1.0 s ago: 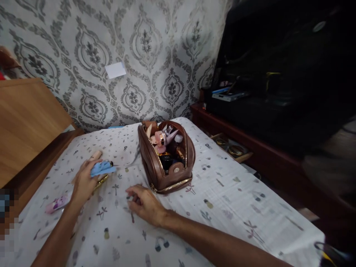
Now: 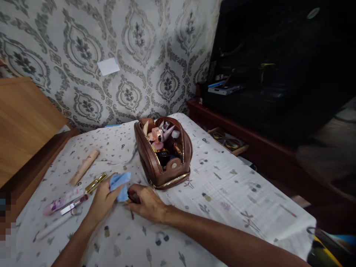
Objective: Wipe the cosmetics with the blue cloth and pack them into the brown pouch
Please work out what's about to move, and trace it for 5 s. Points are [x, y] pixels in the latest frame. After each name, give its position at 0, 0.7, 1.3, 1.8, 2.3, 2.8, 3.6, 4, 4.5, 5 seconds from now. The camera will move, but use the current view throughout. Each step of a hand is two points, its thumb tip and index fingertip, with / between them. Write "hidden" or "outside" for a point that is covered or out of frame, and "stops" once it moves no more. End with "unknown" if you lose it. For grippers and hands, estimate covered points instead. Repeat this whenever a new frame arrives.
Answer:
blue cloth: [121, 185] [120, 181] [122, 187] [119, 189] [118, 187] [115, 184] stops
dark red and gold cosmetic tube: [132, 196] [127, 185] [131, 184] [130, 187] [131, 186] [128, 187] [130, 186] [128, 186] stops
left hand: [124, 180]/[119, 188] [119, 176]/[126, 180] [127, 183]/[126, 189] [122, 183]/[128, 190] [120, 183]/[129, 189] [118, 180]/[122, 188] [113, 179]/[124, 177] [113, 178]/[123, 179] [111, 178]/[126, 174] [113, 179]/[123, 183]
right hand: [128, 207]/[128, 201] [124, 202]/[124, 194] [122, 198]/[127, 197] [123, 195]/[130, 187] [126, 189]/[132, 184] [131, 186]/[132, 185] [131, 192]/[132, 180] [130, 192]/[132, 184] [126, 197]/[132, 185] [128, 194]/[131, 191]

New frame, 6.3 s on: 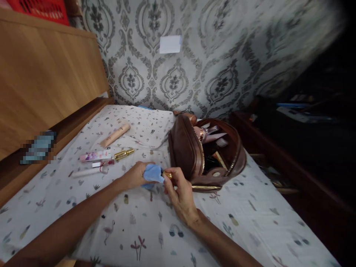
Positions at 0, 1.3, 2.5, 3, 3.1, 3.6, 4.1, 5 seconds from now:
blue cloth: [153, 175] [152, 189] [155, 194] [153, 197] stops
dark red and gold cosmetic tube: [166, 174] [271, 139] [213, 139] [214, 141] [214, 141] hidden hidden hidden
left hand: [158, 181]/[152, 178] [164, 195]/[153, 193] [162, 192]/[165, 189] [161, 205]/[150, 201] [162, 199]/[151, 200] [161, 206]/[148, 195] [161, 209]/[150, 194] [165, 209]/[151, 194]
right hand: [165, 176]/[164, 175] [269, 141]/[259, 141] [213, 139]/[209, 135] [221, 142]/[211, 139] [223, 144]/[213, 141] [223, 145]/[218, 148] [221, 143]/[215, 143] [221, 139]/[210, 136]

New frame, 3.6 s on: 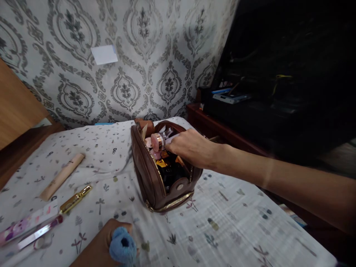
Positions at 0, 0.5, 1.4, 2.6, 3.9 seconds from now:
right hand: [176, 149]/[175, 153] [174, 147]/[170, 148] [172, 143]/[164, 143] [176, 164]/[169, 164] [170, 145]/[158, 143]

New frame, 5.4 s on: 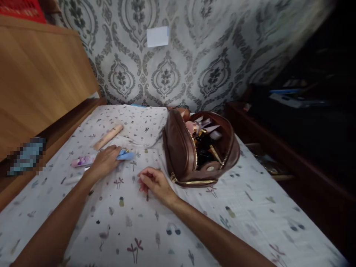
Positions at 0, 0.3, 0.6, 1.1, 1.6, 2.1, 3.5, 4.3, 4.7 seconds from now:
blue cloth: [126, 155] [136, 167] [139, 171] [137, 171] [137, 168] [134, 167] [134, 176] [134, 172] [135, 170]
shiny gold cosmetic tube: hidden [147, 153] [149, 160] [149, 178] [152, 178] [148, 169] [149, 173] [152, 173] [152, 175]
left hand: [122, 156]/[121, 157] [145, 162]/[143, 156] [149, 171]/[152, 155] [146, 166]/[139, 165] [145, 159]/[143, 163] [145, 161]/[145, 158] [145, 173]/[147, 165] [147, 174]/[144, 167] [145, 164]/[144, 165]
right hand: [139, 175]/[140, 178] [145, 176]/[139, 166] [143, 184]/[143, 176] [140, 186]/[151, 182] [147, 181]/[153, 179] [147, 176]/[152, 179] [142, 181]/[146, 171] [153, 173]/[154, 172] [151, 180]/[149, 176]

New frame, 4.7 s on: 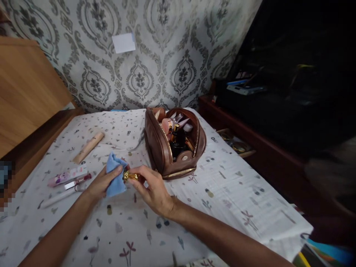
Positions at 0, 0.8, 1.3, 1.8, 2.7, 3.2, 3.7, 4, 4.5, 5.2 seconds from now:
blue cloth: [116, 175] [123, 186] [129, 188] [129, 185] [130, 185] [112, 169] [56, 182] [81, 173] [130, 129] [123, 128]
shiny gold cosmetic tube: [131, 176] [144, 180] [184, 129] [186, 132] [180, 135] stops
left hand: [124, 167]/[126, 168] [129, 173]/[137, 180] [137, 176]/[135, 179] [137, 176]/[135, 177] [139, 173]/[137, 175] [119, 162]/[119, 161] [61, 178]/[61, 175] [82, 171]/[83, 167] [128, 134]/[128, 127] unknown
right hand: [129, 180]/[128, 177] [149, 186]/[145, 180] [193, 125]/[186, 122] [187, 132]/[188, 130] [186, 124]/[188, 132] [123, 195]/[135, 201] [118, 196]/[128, 205] [118, 209]/[125, 217] [122, 211]/[126, 218] [124, 208]/[125, 213]

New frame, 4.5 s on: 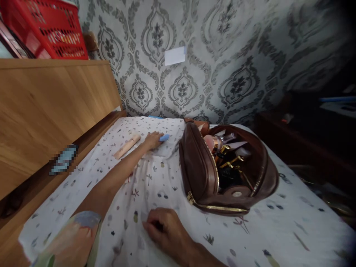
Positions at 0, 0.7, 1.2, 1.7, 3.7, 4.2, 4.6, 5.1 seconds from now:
blue cloth: [164, 138] [158, 135] [154, 134] [151, 138] [152, 131] [155, 132] [153, 131] [116, 131]
white patterned sheet: [170, 197] [170, 197] [170, 197] [166, 192] [166, 177] [162, 177] [159, 177] [154, 178]
right hand: [146, 225]/[149, 234] [148, 221]/[149, 228] [149, 214]/[152, 222] [143, 117]/[142, 119] [161, 119]/[164, 118] unknown

